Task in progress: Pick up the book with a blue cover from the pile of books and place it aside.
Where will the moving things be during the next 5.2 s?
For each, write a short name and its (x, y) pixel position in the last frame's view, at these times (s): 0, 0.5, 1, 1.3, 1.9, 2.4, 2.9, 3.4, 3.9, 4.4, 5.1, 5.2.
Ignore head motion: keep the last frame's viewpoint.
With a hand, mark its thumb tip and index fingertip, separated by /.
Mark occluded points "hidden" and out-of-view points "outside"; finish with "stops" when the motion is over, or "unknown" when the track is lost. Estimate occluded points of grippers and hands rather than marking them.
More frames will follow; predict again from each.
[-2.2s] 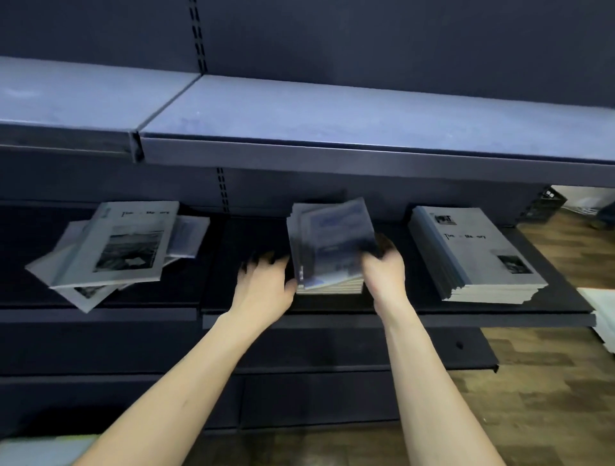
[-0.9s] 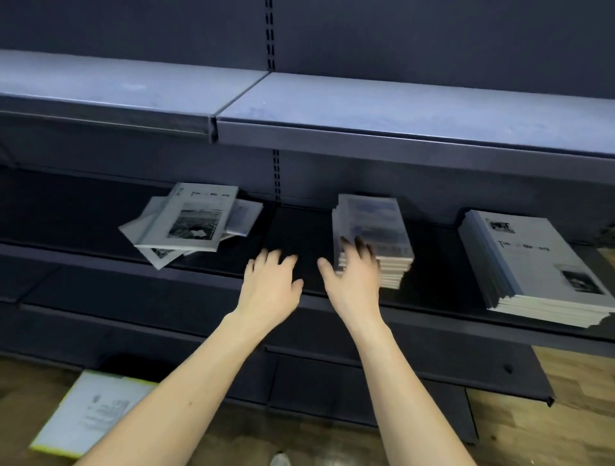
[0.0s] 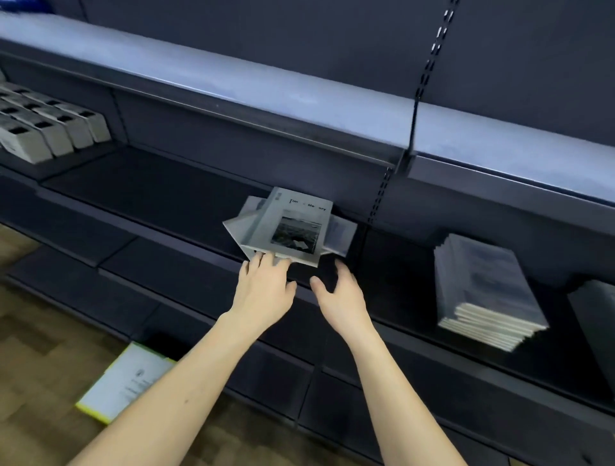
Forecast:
Tim & Memory book with seascape photo: (290, 226) (289, 224) (291, 226) (298, 232) (337, 240) (452, 279) outside outside outside outside outside outside
left hand: (293, 280)/(289, 258) (249, 254)/(250, 239) (256, 246)/(256, 230) (257, 249)/(259, 234) (281, 258)/(280, 234) (368, 288)/(371, 263) (503, 381)/(499, 344) (596, 439)/(591, 390) outside outside outside outside
right hand: (313, 276)/(336, 258) (285, 257)/(306, 249) (297, 245)/(307, 251) (308, 255)/(315, 245) (346, 271)/(355, 254) (473, 334)/(487, 309) outside outside outside outside outside outside

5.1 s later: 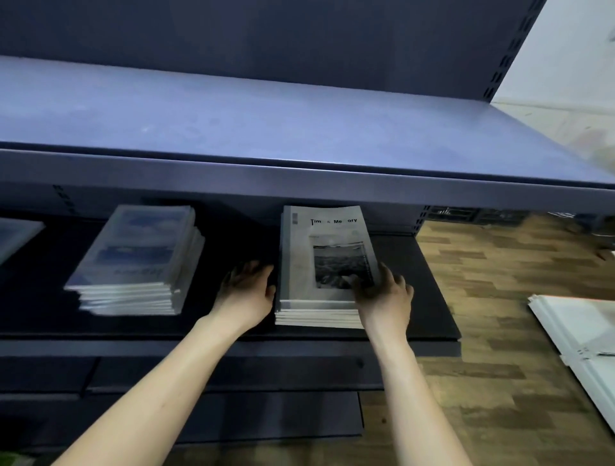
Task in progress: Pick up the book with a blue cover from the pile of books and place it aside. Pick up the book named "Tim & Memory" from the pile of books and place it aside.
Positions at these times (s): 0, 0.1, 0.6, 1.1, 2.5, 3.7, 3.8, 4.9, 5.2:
blue Weather book: (15, 236) (15, 236) (15, 236) (15, 236) (15, 236) outside outside outside outside
left hand: (274, 281)/(272, 259) (275, 282)/(273, 259) (273, 294)/(269, 270) (231, 319)/(222, 291) outside outside outside outside outside
right hand: (354, 279)/(376, 265) (355, 280)/(379, 266) (354, 286)/(371, 271) (303, 300)/(314, 282) outside outside outside outside outside

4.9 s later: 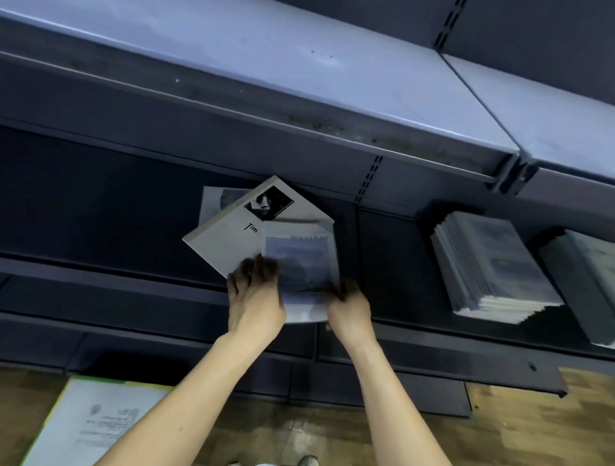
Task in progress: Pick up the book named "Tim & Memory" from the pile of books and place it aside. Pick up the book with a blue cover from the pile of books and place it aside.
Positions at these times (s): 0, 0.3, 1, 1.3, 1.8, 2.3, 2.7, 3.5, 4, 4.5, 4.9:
blue Weather book: (301, 271) (330, 273) (468, 290) (503, 303) (541, 294) (534, 273) (507, 254) (500, 251) stops
left hand: (271, 291)/(273, 254) (289, 281)/(288, 252) (373, 304)/(372, 267) (422, 315)/(418, 280) (494, 316)/(480, 277) (504, 309)/(485, 272) (495, 291)/(479, 255) (481, 282)/(475, 250) (433, 296)/(420, 271) (316, 278)/(305, 249) (256, 275)/(248, 249)
right hand: (328, 287)/(330, 286) (356, 292)/(353, 287) (498, 330)/(483, 324) (541, 346)/(529, 335) (598, 330)/(578, 323) (599, 291)/(585, 288) (544, 279)/(550, 259) (534, 272)/(541, 257) (480, 285)/(470, 259) (345, 271)/(348, 245) (272, 270)/(280, 248)

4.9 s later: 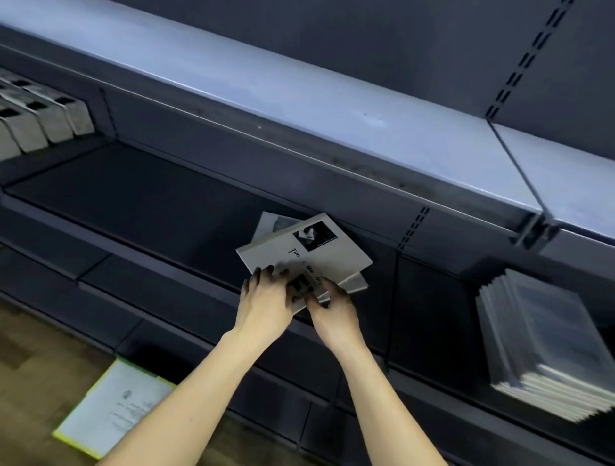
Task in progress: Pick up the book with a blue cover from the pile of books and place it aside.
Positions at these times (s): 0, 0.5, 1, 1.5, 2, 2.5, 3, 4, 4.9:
Tim & Memory book with two small photos: (305, 259) (310, 264) (326, 269) (351, 280) (416, 292) (531, 347) outside outside outside
left hand: (290, 292)/(289, 269) (269, 265)/(264, 243) (289, 268)/(275, 259) (293, 282)/(291, 275) (338, 290)/(332, 270) (444, 340)/(449, 307) outside outside outside
right hand: (306, 291)/(318, 274) (286, 286)/(342, 271) (329, 289)/(349, 285) (383, 302)/(385, 289) (453, 337)/(458, 317) (607, 426)/(597, 402) outside outside outside

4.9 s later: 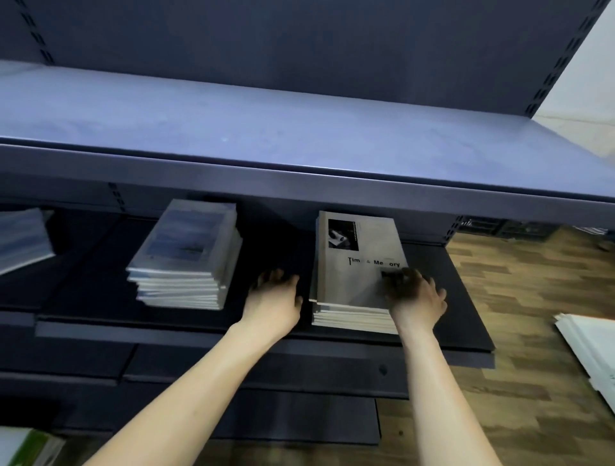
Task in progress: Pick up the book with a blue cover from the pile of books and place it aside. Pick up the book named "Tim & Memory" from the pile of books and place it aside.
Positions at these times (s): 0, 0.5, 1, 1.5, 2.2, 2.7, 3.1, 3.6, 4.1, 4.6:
blue Fine Day book: (21, 240) (21, 240) (21, 240) (21, 240) (22, 243) (8, 257) (18, 249) (3, 246) outside (4, 257)
left hand: (300, 293)/(297, 270) (211, 288)/(208, 264) outside outside outside outside outside outside outside outside
right hand: (392, 278)/(402, 276) (251, 268)/(268, 250) (19, 299)/(53, 267) outside outside/(48, 237) outside/(14, 267) (2, 263)/(19, 263) outside/(3, 268) outside/(2, 281) outside/(27, 267)

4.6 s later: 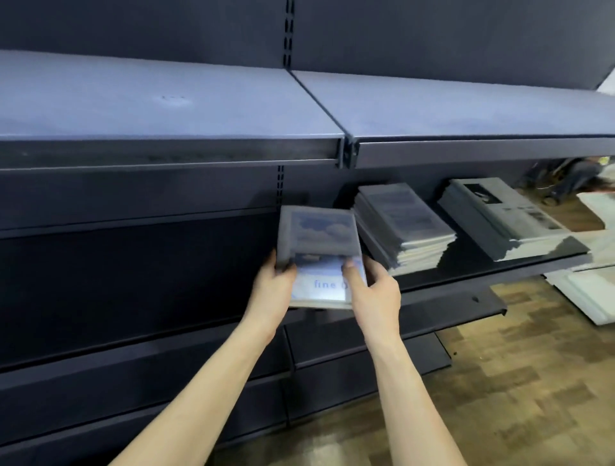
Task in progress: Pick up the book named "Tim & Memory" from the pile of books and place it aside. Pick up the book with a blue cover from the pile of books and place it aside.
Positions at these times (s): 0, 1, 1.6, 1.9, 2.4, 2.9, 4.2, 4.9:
blue Fine Day book: (321, 256) (445, 212) (421, 205) (436, 207) (407, 207) (398, 196) (407, 197) (403, 195)
stack of small blue books: (402, 233) (402, 233) (402, 233) (411, 234) (390, 229) (382, 215) (391, 216) (387, 216)
left hand: (295, 268)/(297, 247) (435, 229)/(416, 205) (418, 221)/(385, 199) (442, 258)/(405, 215) (403, 263)/(371, 233) (398, 246)/(363, 217) (400, 214)/(371, 196) (401, 218)/(387, 214)
right hand: (350, 259)/(353, 257) (455, 236)/(458, 214) (431, 226)/(435, 203) (443, 257)/(455, 211) (414, 265)/(426, 233) (400, 250)/(417, 215) (423, 208)/(433, 191) (412, 221)/(410, 215)

